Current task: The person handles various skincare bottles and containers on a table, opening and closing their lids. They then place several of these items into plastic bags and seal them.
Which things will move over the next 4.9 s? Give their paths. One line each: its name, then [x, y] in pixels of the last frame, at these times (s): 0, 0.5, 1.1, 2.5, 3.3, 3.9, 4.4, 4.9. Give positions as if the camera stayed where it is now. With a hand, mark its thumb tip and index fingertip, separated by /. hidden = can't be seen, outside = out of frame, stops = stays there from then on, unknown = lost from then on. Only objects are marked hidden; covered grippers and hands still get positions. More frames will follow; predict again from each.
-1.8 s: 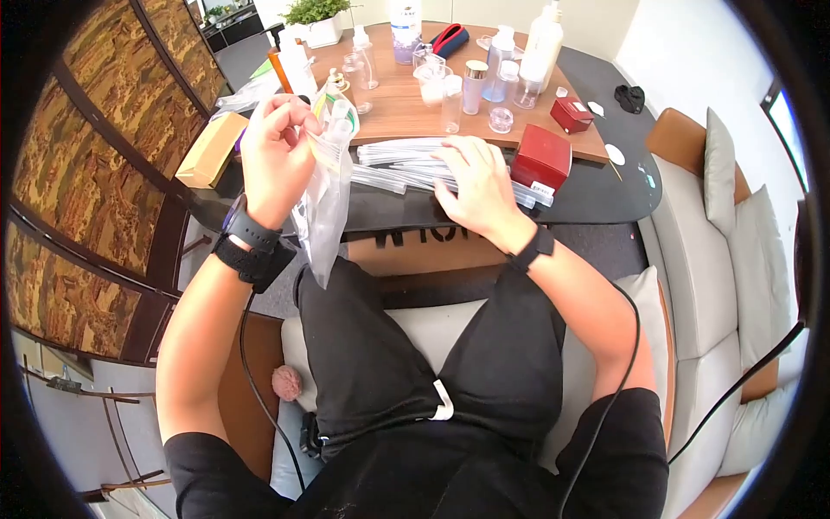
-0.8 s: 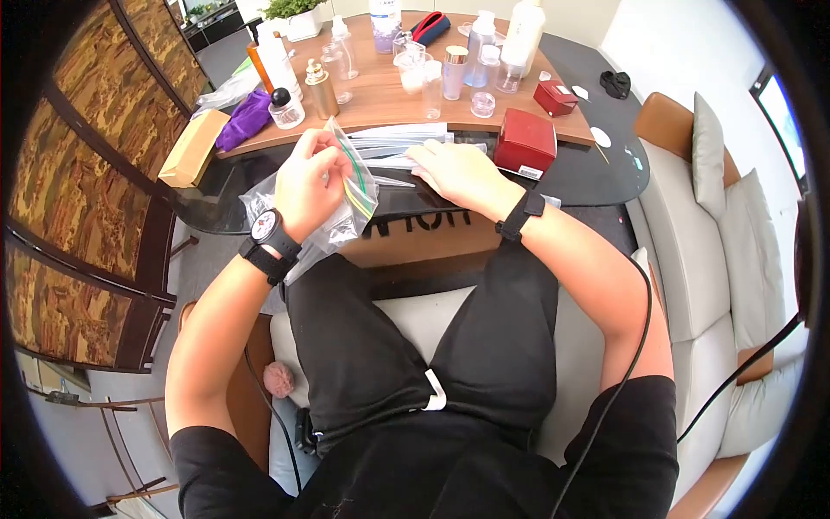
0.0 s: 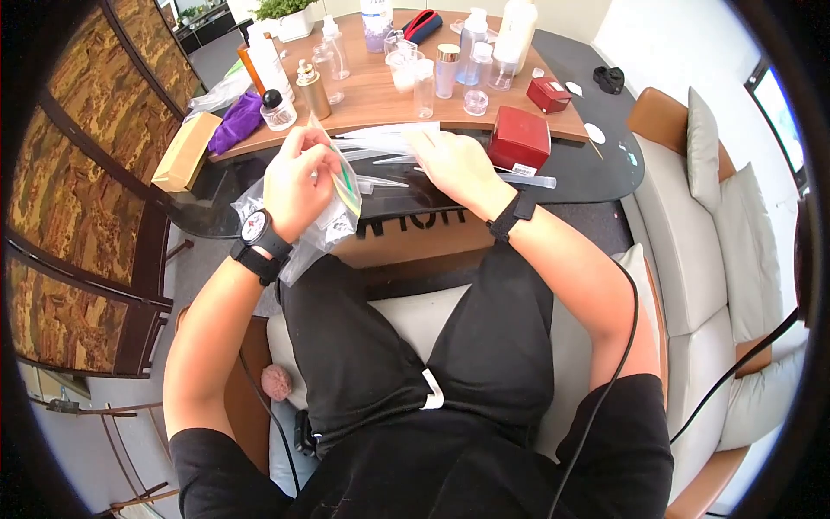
clear zip bag with green and yellow seal: [322, 214] [319, 212] [336, 208] [336, 200] [326, 201] [341, 214] [303, 236] [251, 234]
bunch of clear plastic pipette tips: [396, 143] [457, 96] [486, 81] [336, 143] [322, 156] hidden hidden hidden
bunch of clear plastic pipette tips: [529, 180] [529, 180] [529, 180] [529, 180] [492, 175] [390, 94] hidden hidden
left hand: [319, 166]/[329, 167] [306, 167]/[316, 166] [325, 173]/[332, 175] [300, 150]/[309, 152] [276, 165]/[285, 169] [296, 181]/[307, 186] [249, 237]/[254, 237] [180, 222]/[182, 224]
right hand: [419, 154]/[414, 136] [449, 114]/[462, 93] [495, 56]/[485, 46] [423, 96]/[396, 83] [483, 179]/[479, 172] [368, 122]/[373, 113] [333, 188]/[343, 159] [362, 164]/[366, 140]

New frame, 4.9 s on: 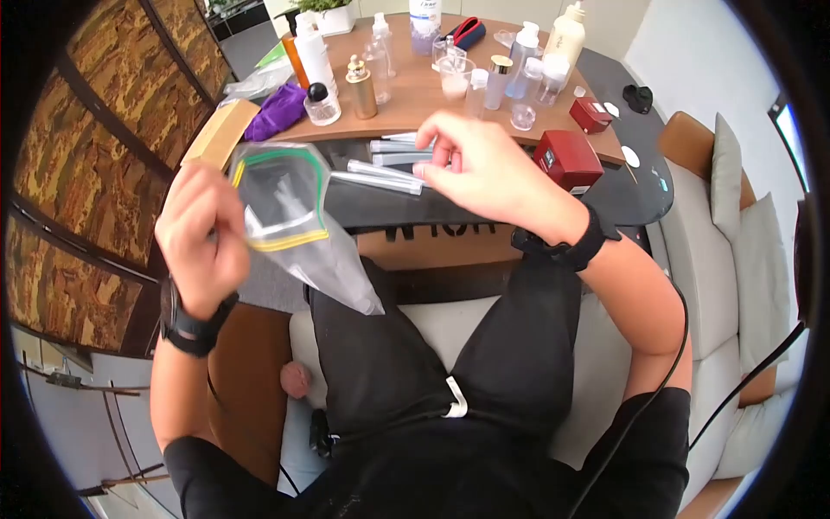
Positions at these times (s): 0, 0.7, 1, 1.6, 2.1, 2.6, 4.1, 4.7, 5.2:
clear zip bag with green and yellow seal: [305, 234] [296, 253] [296, 251] [306, 260] [311, 267] [304, 268] [343, 226] [346, 238] [305, 223]
bunch of clear plastic pipette tips: [383, 178] [383, 178] [383, 178] [376, 168] [373, 168] [349, 123] hidden hidden hidden
bunch of clear plastic pipette tips: [402, 139] [402, 139] [402, 139] [402, 139] [402, 139] hidden [425, 149] [327, 150] [287, 169]
left hand: [225, 212]/[228, 215] [255, 245]/[252, 244] [259, 249]/[257, 249] [270, 255]/[268, 255] [275, 261]/[275, 261] [266, 255]/[267, 256] [290, 208]/[297, 209] [288, 204]/[298, 208] [260, 182]/[266, 182]
right hand: [424, 171]/[429, 147] [440, 198]/[446, 141] [488, 180]/[483, 167] [380, 191]/[383, 151] [387, 172]/[379, 156] [332, 102]/[333, 94] [441, 157]/[443, 147] [314, 145]/[320, 125] [334, 210]/[341, 158]

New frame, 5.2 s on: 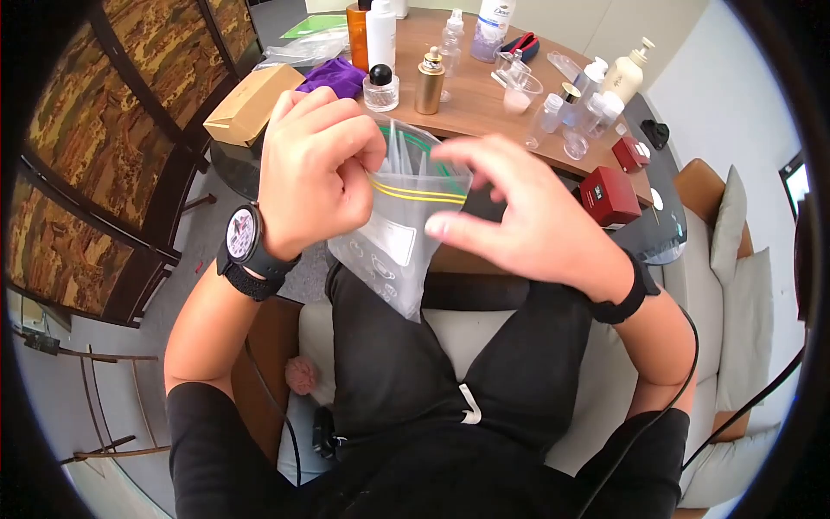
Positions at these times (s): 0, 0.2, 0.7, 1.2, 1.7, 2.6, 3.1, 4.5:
clear zip bag with green and yellow seal: [399, 227] [414, 213] [446, 211] [460, 210] [459, 233] [452, 234] [427, 221] [429, 244]
left hand: [345, 166]/[361, 169] [353, 180]/[376, 181] [358, 163]/[363, 148] [381, 151]/[392, 156] [373, 231]/[383, 216] [364, 243]/[388, 221] [410, 171]/[413, 151] [416, 184]/[417, 171]
right hand: [442, 220]/[450, 162] [457, 216]/[465, 201] [513, 200]/[515, 187] [531, 175]/[534, 165] [506, 205]/[508, 191] [507, 204]/[513, 191] [503, 217]/[510, 205] [439, 233]/[424, 222]

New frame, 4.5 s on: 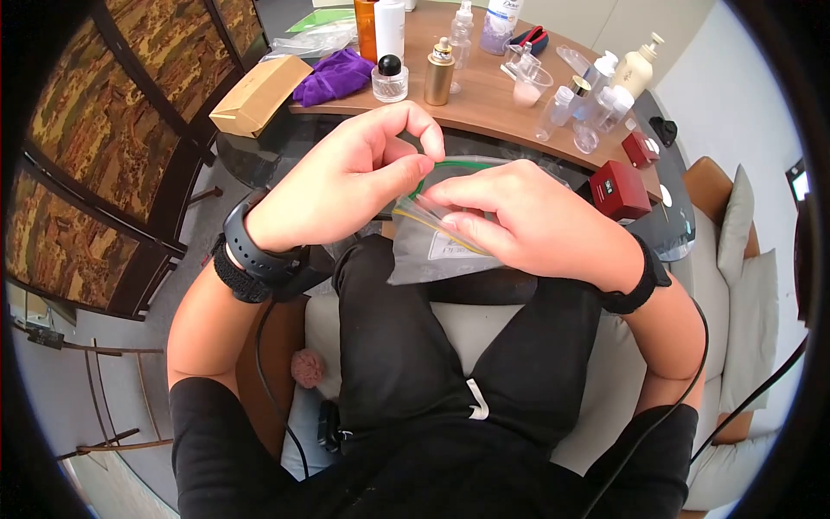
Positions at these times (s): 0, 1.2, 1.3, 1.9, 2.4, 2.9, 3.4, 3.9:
clear zip bag with green and yellow seal: [441, 234] [403, 212] [404, 211] [399, 215] [420, 216] [431, 228] [406, 206] [435, 183]
left hand: [428, 172]/[429, 158] [409, 138]/[412, 122] [405, 130]/[408, 114] [407, 113]/[397, 104] [413, 118]/[406, 112] [431, 150]/[426, 137] [397, 110]/[393, 102] [362, 86]/[363, 75]
right hand: [451, 222]/[436, 211] [488, 197]/[494, 187] [486, 197]/[499, 180] [498, 249]/[476, 240] [519, 204]/[512, 184] [484, 215]/[481, 202] [496, 182]/[489, 159] [531, 148]/[514, 132]

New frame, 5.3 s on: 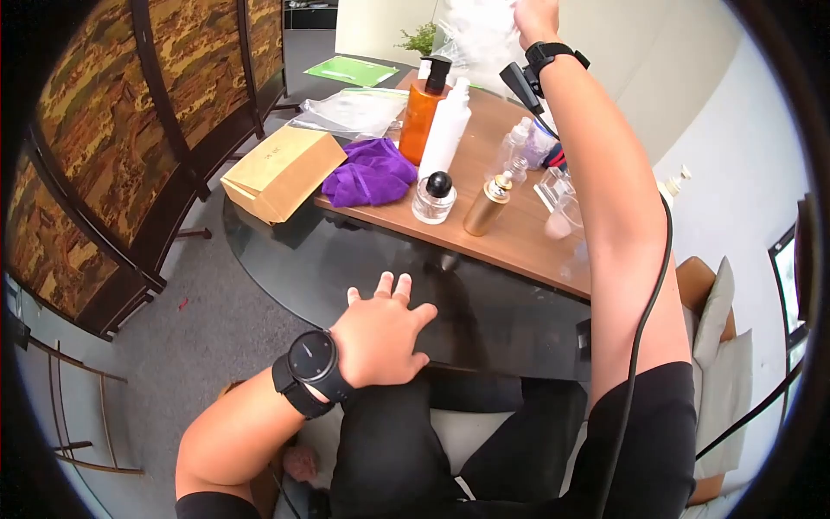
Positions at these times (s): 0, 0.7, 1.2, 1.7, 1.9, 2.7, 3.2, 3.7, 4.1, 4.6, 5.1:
clear zip bag with green and yellow seal: [477, 42] [491, 135] stops
clear zip bag with green and yellow seal: [357, 109] [357, 109] [375, 103] [330, 63] [344, 58] [462, 341] [496, 371] [528, 381] [520, 399] [506, 427] [499, 409]
left hand: [417, 358]/[424, 308] [418, 361]/[431, 306] [415, 359]/[425, 299] [419, 364]/[433, 307] [428, 328]/[425, 284] [449, 285]/[467, 263] [493, 312]/[490, 298] [544, 394]/[525, 389] [543, 400]/[523, 415] [550, 407]/[527, 428] [545, 413]/[517, 429]
right hand: outside [399, 5]/[399, 3] [326, 114]/[328, 112] [333, 36]/[330, 35] [344, 5]/outside [554, 384]/[573, 371] [564, 356]/[557, 332] [564, 409]/[587, 380] [548, 423]/[556, 403] [546, 424]/[534, 424] [518, 437]/[516, 432]

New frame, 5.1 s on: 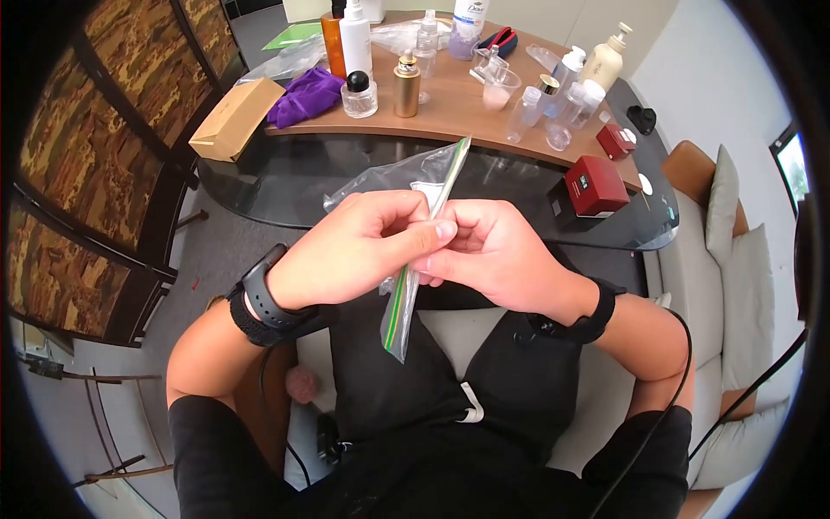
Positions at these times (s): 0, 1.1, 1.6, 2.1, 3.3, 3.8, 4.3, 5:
clear zip bag with green and yellow seal: [405, 234] [420, 241] [420, 233] [413, 174] [440, 221] [459, 226] [438, 238] [419, 244]
small clear bottle with white cap: [523, 114] [523, 114] [523, 114] [523, 114] [523, 114] [536, 102] [439, 256] hidden
left hand: [445, 222]/[430, 255] [420, 209]/[436, 244] [435, 223]/[445, 246] [343, 174]/[318, 194] [401, 205]/[385, 244] [417, 219]/[385, 245] [407, 194]/[379, 257] [396, 199]/[363, 271]
right hand: [421, 254]/[421, 252] [436, 227]/[450, 227] [433, 234]/[442, 220] [507, 178]/[508, 161] [486, 193]/[496, 164] [536, 101]/[538, 82] [499, 230]/[465, 186] [398, 73]/[415, 60]

